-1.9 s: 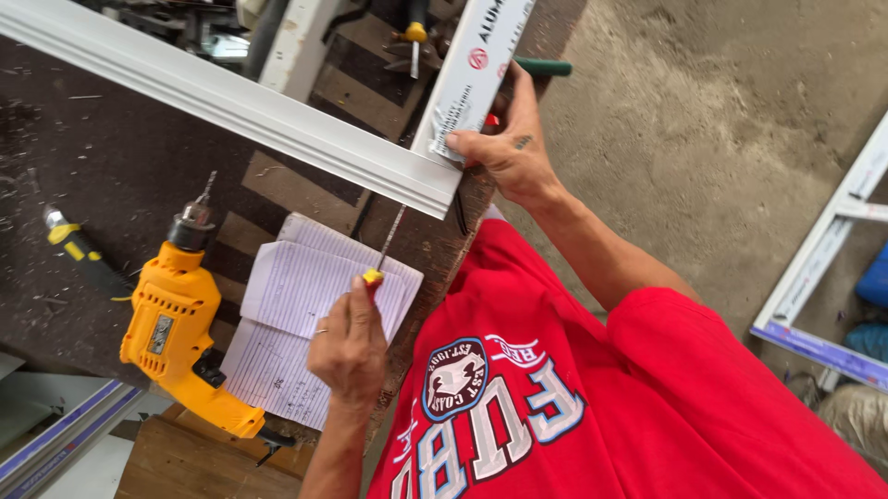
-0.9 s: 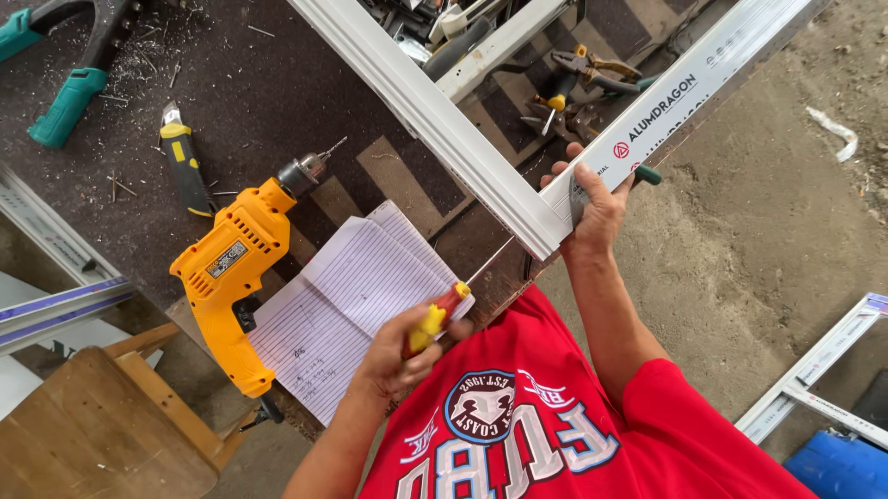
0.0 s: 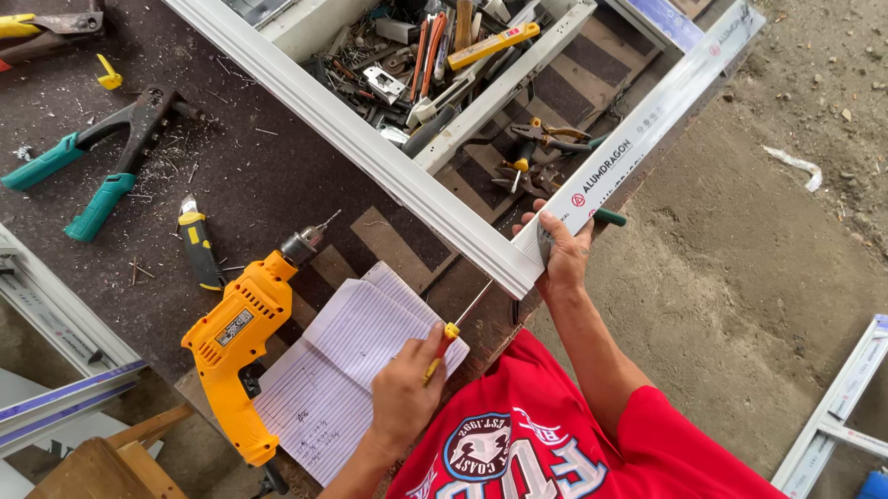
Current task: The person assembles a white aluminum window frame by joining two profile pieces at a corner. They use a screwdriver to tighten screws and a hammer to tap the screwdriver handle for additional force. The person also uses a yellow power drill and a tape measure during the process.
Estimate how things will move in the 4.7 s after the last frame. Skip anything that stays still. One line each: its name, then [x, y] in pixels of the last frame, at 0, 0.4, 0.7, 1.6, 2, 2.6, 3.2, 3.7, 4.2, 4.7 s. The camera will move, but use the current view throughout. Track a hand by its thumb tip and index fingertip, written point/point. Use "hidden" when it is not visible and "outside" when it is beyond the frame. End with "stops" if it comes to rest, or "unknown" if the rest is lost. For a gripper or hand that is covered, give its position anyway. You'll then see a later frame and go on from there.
red and yellow screwdriver: [450, 333] [447, 331] [441, 338] [451, 340] [448, 349] [443, 340] [438, 341] [446, 331] [440, 344] [419, 361]
left hand: [438, 363]/[435, 326] [434, 366]/[434, 329] [433, 370]/[439, 335] [434, 368]/[433, 327] [433, 371]/[445, 333] [432, 366]/[438, 324] [425, 363]/[431, 325] [433, 356]/[438, 315] [435, 359]/[435, 313] [412, 384]/[410, 346]
right hand: [544, 217]/[570, 200] [546, 217]/[567, 202] [545, 217]/[567, 201] [545, 223]/[570, 208] [544, 223]/[569, 207] [540, 219]/[565, 205] [539, 220]/[563, 204] [538, 219]/[562, 206] [534, 221]/[559, 208] [530, 225]/[552, 212]

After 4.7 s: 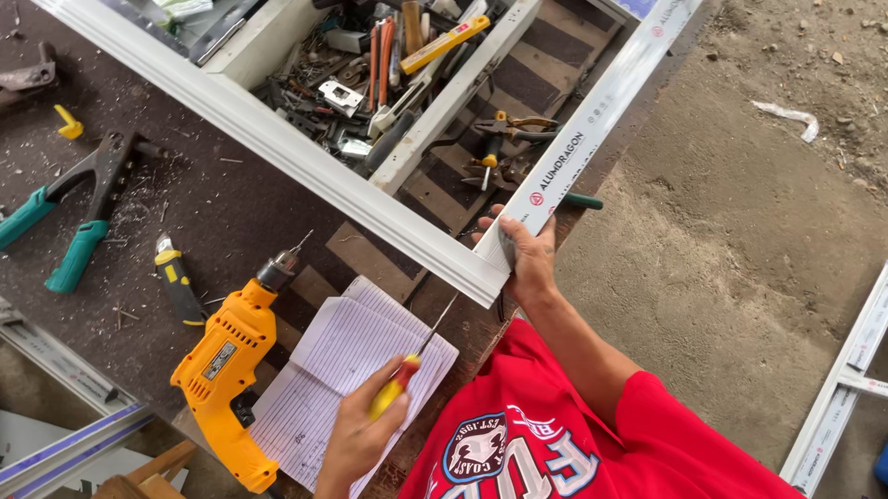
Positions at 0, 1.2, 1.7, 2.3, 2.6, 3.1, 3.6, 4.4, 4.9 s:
red and yellow screwdriver: [407, 370] [725, 205] [689, 25] outside outside outside outside outside outside
white aluminum frame profile with logo: [595, 114] [591, 121] [591, 121] [586, 120] [620, 87] [629, 51] [657, 59] [640, 71] [601, 105]
aluminum profile with purple film: [634, 7] [634, 7] [634, 7] outside outside outside outside outside outside
left hand: [402, 394]/[395, 356] [694, 225]/[675, 210] [671, 85]/[628, 84] [630, 55]/[613, 58] outside outside outside [652, 25]/[639, 25] [617, 58]/[591, 59]
right hand: [503, 220]/[526, 203] [710, 199]/[705, 198] [668, 17]/[652, 16] outside outside outside outside outside outside

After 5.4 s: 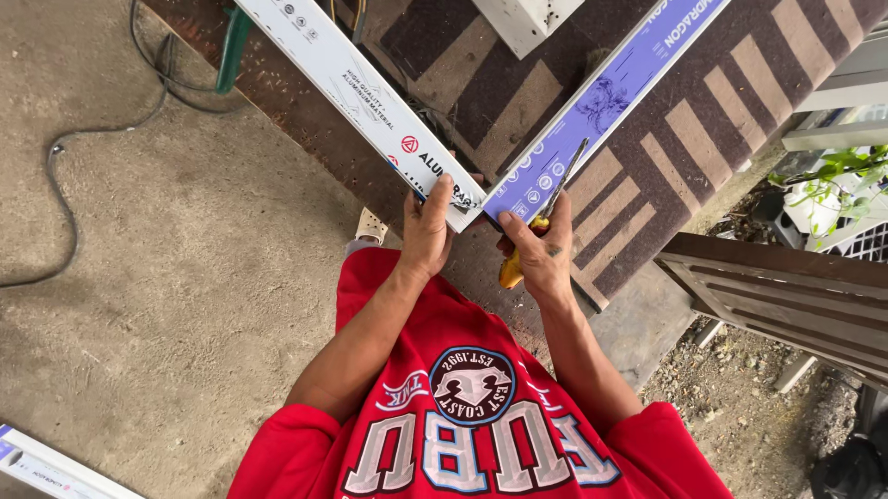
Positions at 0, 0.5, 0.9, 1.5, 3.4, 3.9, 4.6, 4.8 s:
red and yellow screwdriver: [537, 227] [538, 233] [531, 232] [525, 221] [534, 288] [548, 263] [568, 243] [568, 241]
white aluminum frame profile with logo: [297, 22] [316, 31] [317, 20] [341, 46] [459, 87] [382, 82] [376, 68] [375, 65]
aluminum profile with purple film: [687, 14] [676, 25] [671, 24] [659, 32] [533, 156] [533, 156] [684, 3] [682, 4]
left hand: [445, 178]/[453, 154] [452, 169]/[464, 150] [466, 164]/[472, 140] [461, 147]/[472, 128] unknown
right hand: [506, 213]/[530, 195] [508, 222]/[521, 206] [500, 218]/[517, 202] [494, 206]/[509, 187] [534, 315]/[549, 284] [552, 290]/[565, 260] [591, 262]/[576, 240] [576, 271]/[588, 246]

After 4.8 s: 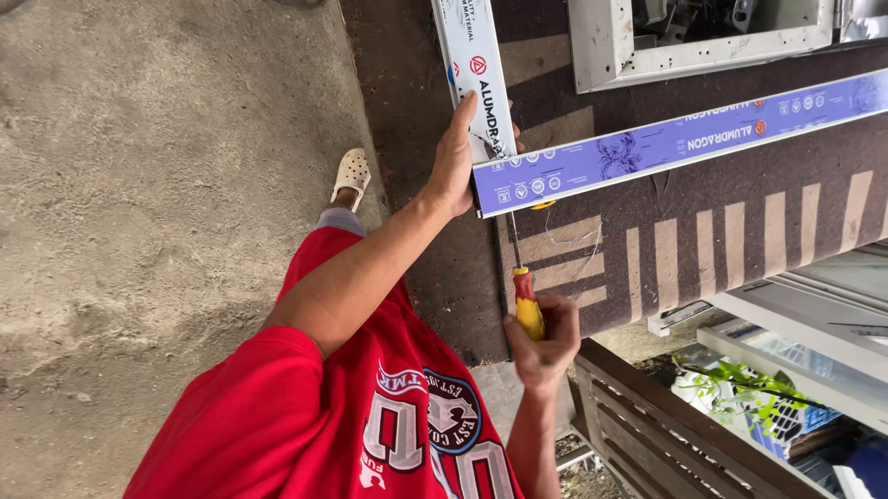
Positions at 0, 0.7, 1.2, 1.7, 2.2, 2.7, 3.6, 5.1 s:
white aluminum frame profile with logo: [463, 14] outside [464, 1] outside outside outside outside outside
left hand: [468, 96]/[512, 106] [470, 99]/[515, 111] [469, 101]/[511, 111] [468, 98]/[511, 111] [469, 99]/[508, 115] [465, 102]/[507, 117] [465, 112]/[526, 125] [457, 118]/[518, 128]
right hand: [514, 314]/[538, 297] [536, 303]/[543, 291] [523, 310]/[538, 298] [522, 310]/[541, 299] [519, 310]/[539, 299] [527, 317]/[544, 303] [550, 317]/[550, 302] [553, 314]/[533, 294]

